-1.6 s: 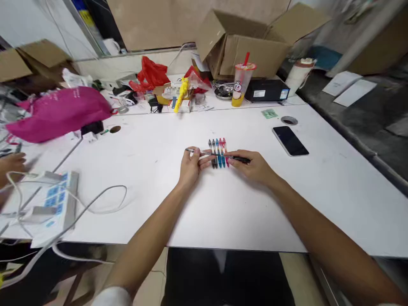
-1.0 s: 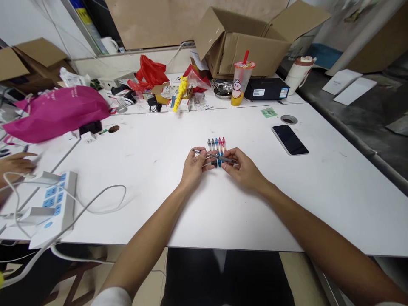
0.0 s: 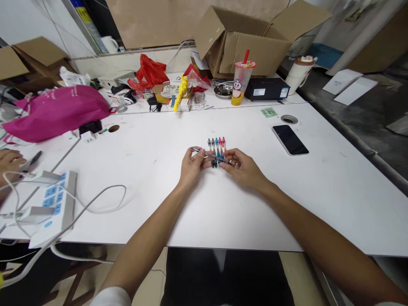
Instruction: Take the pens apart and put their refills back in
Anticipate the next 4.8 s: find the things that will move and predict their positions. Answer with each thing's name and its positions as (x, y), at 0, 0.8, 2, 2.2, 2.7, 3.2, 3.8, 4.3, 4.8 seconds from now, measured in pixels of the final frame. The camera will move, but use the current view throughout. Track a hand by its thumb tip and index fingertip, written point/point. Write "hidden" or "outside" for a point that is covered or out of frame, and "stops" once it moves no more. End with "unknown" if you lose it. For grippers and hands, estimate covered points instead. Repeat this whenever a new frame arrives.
black gel pen: (210, 156) (208, 157) (201, 161) (203, 157) (205, 155) stops
pink gel pen: (224, 147) (224, 147) (224, 147) (224, 147) (224, 147) (227, 154) (215, 153) (212, 154) (212, 153)
left hand: (206, 149)/(202, 152) (207, 151)/(203, 152) (203, 151)/(199, 150) (206, 148)/(201, 145) (204, 145)/(203, 141) (202, 151)/(204, 149) (207, 146)/(209, 144) (205, 145)/(207, 149) (204, 145)/(205, 149)
right hand: (223, 162)/(223, 160) (221, 163)/(221, 173) (244, 147)/(241, 147) (257, 141)/(256, 134) (276, 138)/(283, 128) (225, 154)/(231, 161) (223, 159)/(227, 161) (222, 159)/(223, 166) (226, 156)/(227, 150)

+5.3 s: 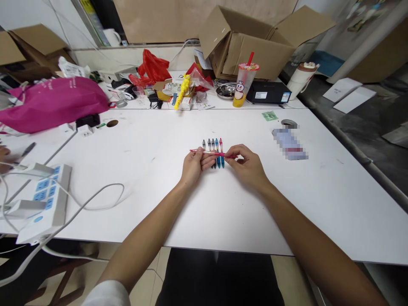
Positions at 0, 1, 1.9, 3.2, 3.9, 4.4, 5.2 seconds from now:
pink gel pen: (212, 153) (205, 151) (197, 148) (205, 151) (214, 154) stops
left hand: (203, 146)/(207, 151) (199, 143)/(199, 149) (192, 142)/(194, 147) (198, 145)/(199, 150) (209, 148)/(209, 153) (205, 146)/(205, 151) (206, 147)/(202, 144)
right hand: (227, 158)/(226, 158) (228, 158)/(227, 158) (237, 150)/(234, 157) (229, 160)/(224, 156) (224, 161)/(222, 164) (225, 161)/(224, 157) (225, 157)/(221, 170)

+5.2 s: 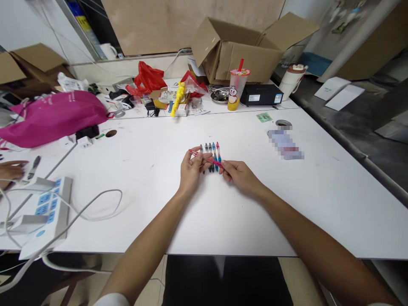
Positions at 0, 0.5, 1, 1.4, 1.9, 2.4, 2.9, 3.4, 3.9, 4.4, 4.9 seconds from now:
pink gel pen: (208, 159) (206, 165) (227, 157) stops
pink gel pen with blue grip: (219, 156) (219, 156) (219, 156) (219, 156) (220, 156) (219, 146) (210, 159) (210, 158) (207, 157) (193, 153) (201, 155)
left hand: (203, 152)/(200, 149) (202, 152)/(194, 148) (197, 150)/(202, 159) (199, 150)/(202, 159) (199, 150)/(202, 160) (201, 150)/(204, 153) (205, 152)/(204, 154) (204, 151)/(203, 154) (200, 151)/(204, 156) (186, 149)/(189, 153) (198, 149)/(195, 155)
right hand: (223, 161)/(220, 174) (216, 173)/(223, 181) (229, 166)/(235, 178) (224, 167)/(227, 165) (224, 165)/(218, 159) (233, 156)/(226, 151) (220, 165)/(218, 175) (222, 162)/(221, 157) (226, 162)/(223, 163) (245, 146)/(247, 148) (226, 158)/(225, 159)

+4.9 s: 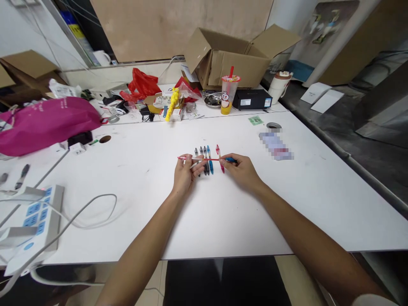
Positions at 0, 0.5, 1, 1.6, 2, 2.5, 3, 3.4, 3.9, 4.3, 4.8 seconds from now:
pink gel pen with blue grip: (196, 159) (187, 156) (201, 161) (198, 160) (200, 161) (206, 162) (205, 162) (205, 161) (203, 162) (196, 165) (216, 158)
left hand: (193, 153)/(191, 159) (182, 151)/(183, 156) (198, 155)/(198, 158) (193, 153)/(193, 157) (195, 154)/(195, 158) (200, 156)/(199, 159) (200, 156)/(200, 160) (201, 156)/(198, 159) (199, 157)/(197, 155) (191, 154)/(183, 146) (196, 156)/(193, 150)
right hand: (220, 161)/(219, 162) (227, 155)/(227, 161) (220, 161)/(224, 171) (221, 164)/(219, 161) (220, 167)/(215, 162) (217, 165)/(217, 166) (217, 166)/(217, 168) (217, 165)/(217, 171) (212, 171)/(211, 173) (219, 164)/(219, 168) (214, 170)/(225, 183)

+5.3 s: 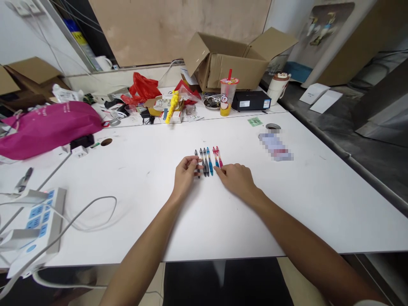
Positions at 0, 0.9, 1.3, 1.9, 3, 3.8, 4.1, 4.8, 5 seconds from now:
blue gel pen: (210, 162) (221, 156) (200, 160) (202, 162) (206, 163) (194, 160) (191, 159) (183, 158) (189, 158)
left hand: (197, 159)/(198, 159) (196, 159)/(198, 159) (193, 155)/(196, 156) (199, 157)/(198, 159) (199, 157)/(198, 161) (184, 157)/(185, 161) (185, 155)/(185, 159) (178, 153)/(180, 158) (182, 153)/(184, 158)
right hand: (216, 168)/(223, 180) (223, 158)/(217, 153) (217, 169)/(212, 169) (214, 166)/(214, 180) (215, 166)/(215, 164) (223, 159)/(224, 156) (229, 156)/(230, 155) (225, 157)/(225, 164) (223, 159)/(223, 165)

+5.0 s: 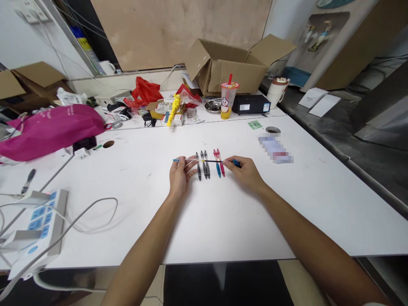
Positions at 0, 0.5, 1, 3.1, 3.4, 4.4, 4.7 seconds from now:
blue gel pen: (190, 160) (201, 164) (199, 163) (200, 161) (200, 161) (201, 165) (199, 167)
left hand: (183, 156)/(186, 160) (197, 158)/(197, 162) (193, 157)/(192, 162) (192, 156)/(191, 161) (191, 156)/(192, 161) (197, 160)/(196, 162) (193, 159)/(185, 154)
right hand: (224, 161)/(224, 167) (220, 164)/(222, 173) (221, 167)/(218, 165) (219, 170)/(216, 156) (214, 163)/(209, 167) (215, 169)/(217, 176) (218, 165)/(214, 168)

